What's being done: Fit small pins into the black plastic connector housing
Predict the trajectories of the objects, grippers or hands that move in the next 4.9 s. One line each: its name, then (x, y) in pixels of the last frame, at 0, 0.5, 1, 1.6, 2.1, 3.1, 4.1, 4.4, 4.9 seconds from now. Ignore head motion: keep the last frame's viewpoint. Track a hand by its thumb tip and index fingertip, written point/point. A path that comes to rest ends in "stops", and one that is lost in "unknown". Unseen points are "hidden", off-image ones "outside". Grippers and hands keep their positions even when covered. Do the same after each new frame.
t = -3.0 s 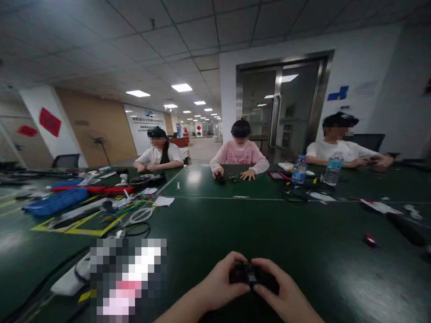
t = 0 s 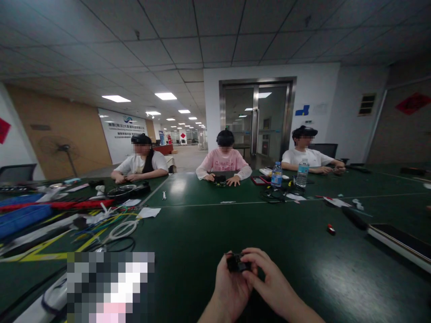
black plastic connector housing: (236, 264) (238, 265) (242, 254) (241, 256) (241, 255) (238, 263) stops
small metal pin piece: hidden hidden (250, 258) (248, 259) (249, 257) hidden (267, 245) (272, 241) (273, 241)
right hand: (248, 274)/(240, 265) (248, 274)/(241, 265) (252, 264)/(248, 256) (251, 265)/(245, 256) (251, 265)/(245, 255) (248, 273)/(241, 264) (264, 248)/(262, 237) (272, 243)/(270, 235) (274, 243)/(272, 236)

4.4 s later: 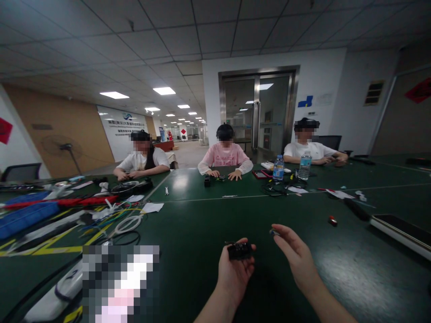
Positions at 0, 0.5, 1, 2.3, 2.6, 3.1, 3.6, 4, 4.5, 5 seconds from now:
black plastic connector housing: (240, 251) (241, 251) (245, 251) (249, 245) (250, 243) (248, 242) (246, 244) (246, 245) stops
small metal pin piece: (273, 232) (274, 232) (259, 242) hidden hidden hidden hidden hidden hidden hidden
left hand: (235, 242)/(244, 239) (233, 241)/(246, 241) (234, 240)/(248, 244) (231, 234)/(244, 238) (246, 246)/(245, 238) (241, 243)/(243, 238) (237, 239)/(244, 240) stops
right hand: (274, 234)/(272, 227) (275, 234)/(273, 228) (260, 247)/(257, 237) (256, 254)/(252, 239) (257, 253)/(253, 237) (256, 251)/(251, 236) (256, 252)/(251, 237) (256, 253)/(250, 237) (256, 256)/(248, 238) (254, 257)/(246, 245)

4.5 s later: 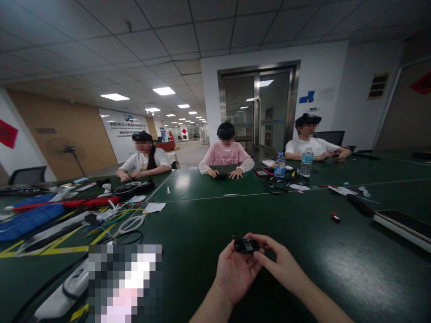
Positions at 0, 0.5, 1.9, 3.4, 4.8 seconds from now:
left hand: (238, 239)/(251, 236) (238, 239)/(252, 237) (240, 241)/(250, 238) (251, 254)/(244, 237) (247, 255)/(240, 237)
right hand: (257, 255)/(249, 237) (255, 256)/(247, 244) (255, 257)/(248, 248) (256, 254)/(250, 244) (259, 244)/(254, 236)

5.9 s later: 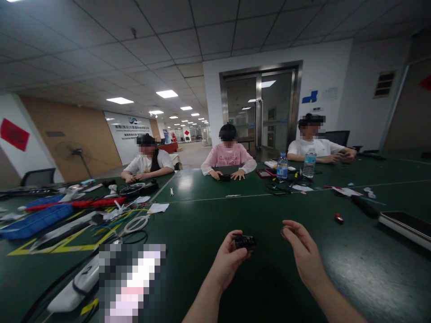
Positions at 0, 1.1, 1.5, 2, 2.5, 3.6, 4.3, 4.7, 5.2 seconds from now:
black plastic connector housing: (245, 242) (247, 248) (246, 249) (244, 251) (244, 251) (247, 248) (247, 248) (246, 249) (245, 255)
small metal pin piece: (283, 231) hidden hidden hidden hidden (252, 254) (254, 254) hidden hidden
left hand: (245, 252)/(240, 233) (253, 259)/(247, 240) (254, 258)/(248, 242) (255, 261)/(249, 244) (254, 260)/(248, 245) (247, 247)/(251, 247) (249, 248)/(251, 248) (247, 251)/(251, 247) (246, 254)/(249, 254)
right hand: (284, 228)/(282, 223) (255, 256)/(250, 249) (256, 261)/(248, 254) (253, 265)/(245, 258) (254, 262)/(246, 258) (254, 259)/(249, 253) (255, 260)/(251, 253) (255, 255)/(251, 249) (252, 263)/(250, 259)

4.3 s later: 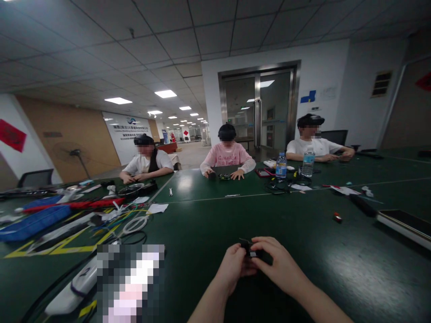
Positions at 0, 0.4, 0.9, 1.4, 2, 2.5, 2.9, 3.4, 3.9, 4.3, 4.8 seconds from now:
black plastic connector housing: (246, 248) (245, 248) (244, 255) (242, 264) (242, 262) (241, 261) (240, 261) (241, 259) (244, 257) (241, 258) (241, 260)
left hand: (248, 247)/(251, 248) (247, 250)/(250, 246) (245, 254)/(248, 253) (242, 264)/(246, 258) (241, 260)/(245, 258) (241, 259)/(245, 261) (239, 259)/(243, 257) (237, 256)/(242, 254) (243, 268)/(236, 240) (245, 271)/(237, 247) (248, 274)/(239, 253)
right hand: (255, 259)/(251, 252) (254, 254)/(250, 249) (252, 262)/(250, 259) (253, 265)/(251, 262) (250, 271)/(246, 268) (251, 266)/(244, 262) (248, 268)/(243, 263) (250, 271)/(241, 257) (253, 267)/(245, 246) (251, 267)/(244, 248) (247, 260)/(243, 252)

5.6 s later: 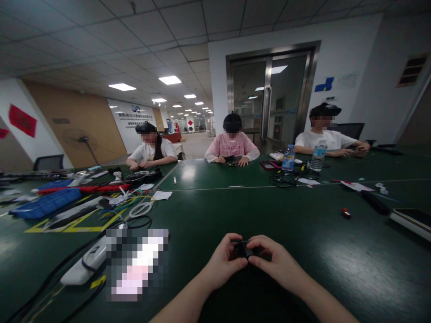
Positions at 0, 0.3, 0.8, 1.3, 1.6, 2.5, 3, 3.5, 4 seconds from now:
small metal pin piece: hidden hidden (250, 248) (268, 225) (281, 219) (274, 222) hidden hidden hidden
right hand: (252, 259)/(247, 250) (251, 259)/(246, 249) (253, 253)/(248, 246) (270, 230)/(267, 221) (284, 222)/(282, 213) (278, 224)/(274, 217) (252, 259)/(245, 251) stops

